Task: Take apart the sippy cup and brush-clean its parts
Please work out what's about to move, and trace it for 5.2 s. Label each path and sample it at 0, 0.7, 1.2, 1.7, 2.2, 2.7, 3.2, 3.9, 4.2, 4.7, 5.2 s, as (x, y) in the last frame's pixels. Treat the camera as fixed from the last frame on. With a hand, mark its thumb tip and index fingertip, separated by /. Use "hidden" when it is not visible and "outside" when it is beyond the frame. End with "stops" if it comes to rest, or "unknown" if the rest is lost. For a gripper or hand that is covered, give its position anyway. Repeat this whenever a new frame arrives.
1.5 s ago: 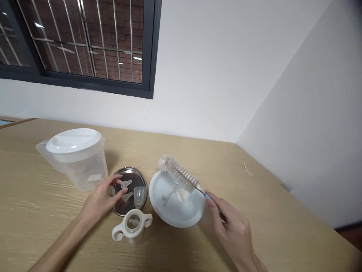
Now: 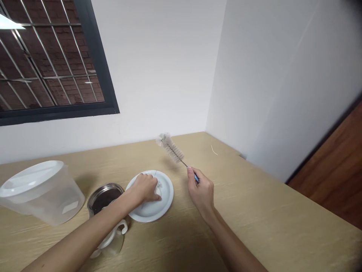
blue-handled bottle brush: (179, 158) (141, 191) (147, 185) (138, 197) (146, 187) (145, 191) (143, 197) (146, 189) (142, 196) stops
white screw collar ring: (158, 190) (112, 192) (109, 197) (108, 198) (107, 201) stops
left hand: (162, 200)/(155, 191) (115, 199)/(105, 196) (110, 203)/(100, 201) (110, 204)/(100, 202) (109, 207)/(98, 203) (109, 209)/(105, 195) (109, 206)/(102, 192) (110, 207)/(100, 193) (109, 207)/(98, 193) (107, 209)/(91, 193) (107, 209)/(92, 192)
right hand: (189, 170)/(187, 170) (164, 196)/(159, 190) (163, 198)/(157, 190) (160, 203)/(152, 194) (163, 199)/(155, 191) (163, 201)/(154, 194) (163, 203)/(154, 195) (163, 199)/(157, 192) (161, 203)/(153, 193) (159, 207)/(150, 198) (159, 207)/(151, 198)

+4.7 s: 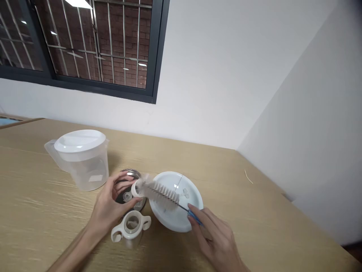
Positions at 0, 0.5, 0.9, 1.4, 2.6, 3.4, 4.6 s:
blue-handled bottle brush: (173, 201) (174, 200) (173, 204) (174, 202) (180, 201) (188, 192) (180, 200)
left hand: (138, 197)/(126, 174) (139, 197)/(127, 174) (139, 198)/(127, 174) (139, 197)/(127, 174) (134, 186)/(132, 173) (138, 191)/(134, 176) (140, 194)/(132, 175)
right hand: (194, 220)/(189, 206) (195, 220)/(190, 207) (196, 221)/(191, 208) (195, 218)/(190, 207) (200, 218)/(194, 206) (204, 212)/(199, 202) (201, 219)/(195, 206)

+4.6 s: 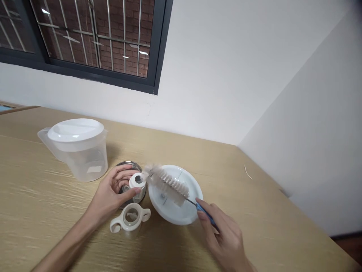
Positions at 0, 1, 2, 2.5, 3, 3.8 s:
left hand: (140, 187)/(131, 168) (140, 193)/(129, 170) (139, 193)/(127, 170) (141, 193)/(130, 172) (141, 196)/(130, 171) (141, 192)/(130, 170)

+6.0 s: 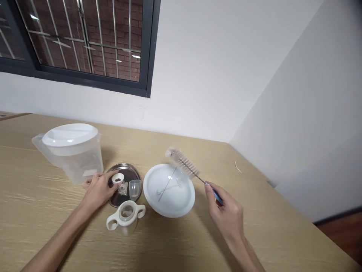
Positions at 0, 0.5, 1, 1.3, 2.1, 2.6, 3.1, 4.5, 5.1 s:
blue-handled bottle brush: (194, 174) (205, 172) (196, 191) (196, 202) stops
thin wire straw brush: (167, 185) (167, 185) (167, 185) (167, 185) (167, 185) (167, 185) (173, 188) (245, 161) (215, 146)
clear straw with round disc: (168, 189) (168, 189) (168, 189) (168, 189) (168, 189) (168, 189) (168, 189) (171, 181) (162, 169)
left hand: (118, 180)/(118, 172) (113, 175)/(117, 170) (118, 169)/(119, 169) (116, 169)/(120, 179) (66, 175)/(81, 203) (112, 167)/(121, 163) (115, 170)/(122, 170) (184, 183)/(179, 174) (169, 177)/(164, 164)
right hand: (208, 188)/(206, 184) (213, 183)/(213, 184) (202, 197)/(207, 207) (195, 203)/(203, 213) (200, 191)/(203, 200) (188, 167)/(189, 174) (175, 164)/(179, 162) (261, 137)/(258, 145) (245, 120)/(237, 127)

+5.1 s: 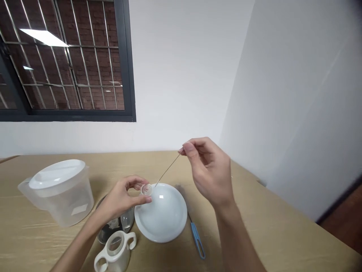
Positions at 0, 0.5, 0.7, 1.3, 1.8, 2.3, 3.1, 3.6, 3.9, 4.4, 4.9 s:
thin wire straw brush: (168, 168) (156, 171) (155, 172) (152, 178) (148, 188) (146, 186) (155, 175) (153, 176) (147, 181) (145, 197) (147, 185)
clear straw with round disc: (147, 192) (149, 196) (149, 197) (151, 199) (149, 193) (148, 194) (151, 198) (149, 197) (145, 191) (143, 186) (148, 191)
left hand: (152, 199)/(149, 186) (154, 202)/(152, 189) (153, 202)/(151, 190) (156, 204)/(155, 193) (153, 192)/(151, 183) (151, 195)/(147, 188) (157, 200)/(150, 194) (156, 198)/(151, 192) (151, 192)/(147, 184) (147, 185)/(143, 178) (153, 194)/(148, 188)
right hand: (186, 145)/(185, 149) (168, 150)/(167, 153) (167, 150)/(166, 153) (158, 156)/(157, 161) (145, 166)/(144, 171) (144, 167)/(143, 173) (167, 149)/(166, 153) (161, 152)/(160, 156) (150, 161)/(150, 165) (141, 172)/(140, 176) (147, 163)/(146, 170)

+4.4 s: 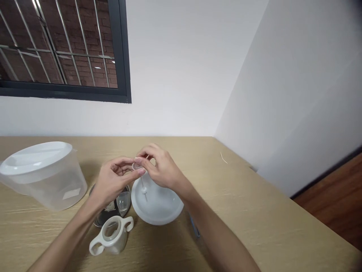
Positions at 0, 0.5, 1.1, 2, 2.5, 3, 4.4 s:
blue-handled bottle brush: (192, 220) (192, 220) (192, 220) (192, 220) (189, 208) (190, 205) hidden
thin wire straw brush: (143, 184) (146, 171) (180, 145) (162, 193) stops
clear straw with round disc: (140, 173) (146, 178) (146, 181) (125, 174) (95, 168) (98, 188) (98, 194)
sippy cup body with white handles: (113, 235) (113, 235) (113, 235) (113, 235) (113, 235) (113, 235) (98, 243)
left hand: (145, 171)/(141, 163) (152, 181)/(146, 175) (154, 184)/(149, 176) (134, 174)/(130, 160) (108, 164)/(102, 154) (101, 177)/(102, 174) (94, 255)/(100, 228)
right hand: (138, 158)/(137, 161) (145, 148)/(144, 156) (214, 117)/(209, 124) (177, 171)/(178, 174) (187, 216)/(193, 218) (192, 211)/(195, 216) unknown

